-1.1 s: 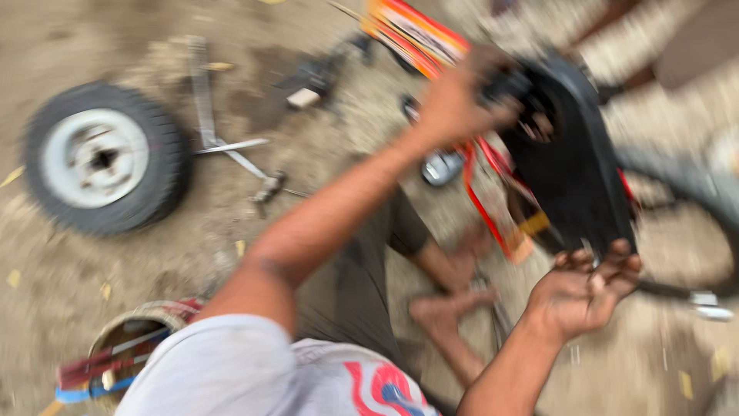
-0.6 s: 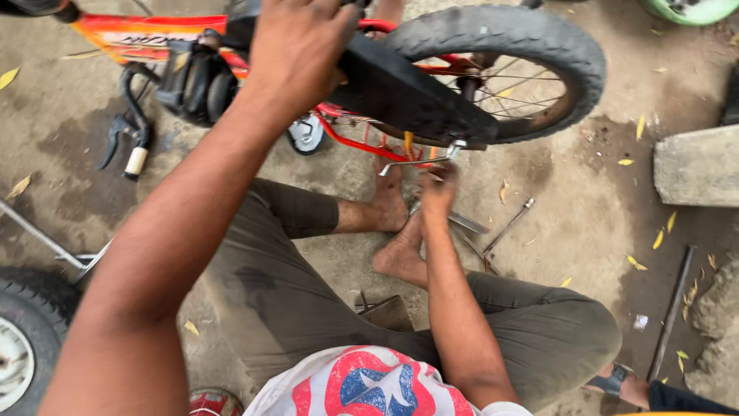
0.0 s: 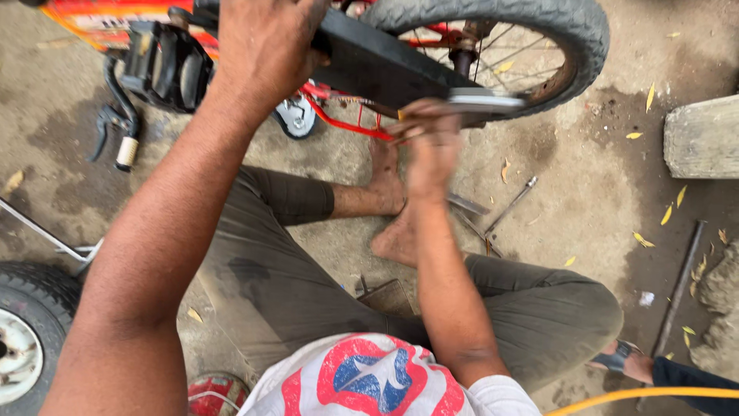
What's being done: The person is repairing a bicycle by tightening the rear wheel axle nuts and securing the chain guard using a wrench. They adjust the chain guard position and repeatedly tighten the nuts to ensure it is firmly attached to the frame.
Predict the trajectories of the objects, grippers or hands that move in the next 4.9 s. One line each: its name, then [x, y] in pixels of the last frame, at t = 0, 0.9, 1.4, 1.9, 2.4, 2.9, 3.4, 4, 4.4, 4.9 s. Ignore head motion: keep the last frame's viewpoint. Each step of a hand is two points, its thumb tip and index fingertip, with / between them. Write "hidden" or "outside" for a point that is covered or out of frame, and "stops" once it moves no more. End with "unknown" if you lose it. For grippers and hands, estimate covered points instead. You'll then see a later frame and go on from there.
silver offset ring wrench: [483, 102] [535, 128] [453, 129] [390, 121] [430, 121] [422, 119] [434, 188] [516, 158] [512, 148] [519, 147]
right hand: [425, 136]/[431, 118] [445, 154]/[458, 127] [431, 159]/[463, 126] [379, 162]/[392, 122] [445, 146]/[421, 121] [419, 129]/[425, 135] [427, 193]/[432, 184] [462, 156]/[473, 154] [458, 151]/[470, 144] [466, 150]/[477, 139]

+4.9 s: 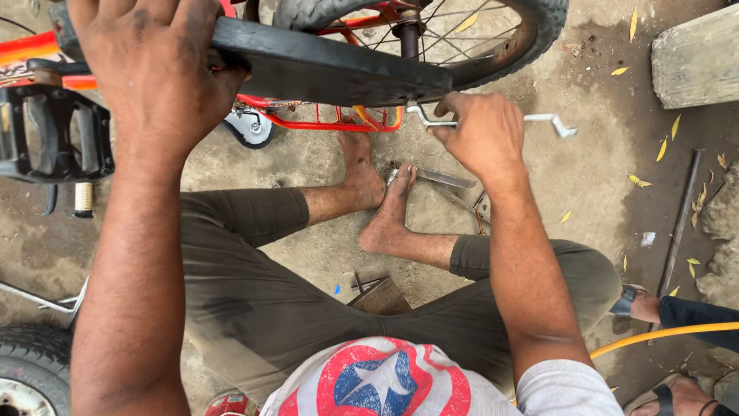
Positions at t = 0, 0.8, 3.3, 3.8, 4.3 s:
silver offset ring wrench: [491, 119] [497, 123] [479, 115] [475, 126] [497, 111]
black chain guard: [289, 64] [292, 64] [301, 50] [308, 54] [314, 57]
left hand: [206, 74]/[202, 29] [213, 86]/[195, 32] [236, 47]/[209, 5] unknown
right hand: [435, 132]/[445, 118] [434, 128]/[449, 120] [426, 127]/[445, 119] [419, 130]/[441, 123] [425, 118]/[439, 107]

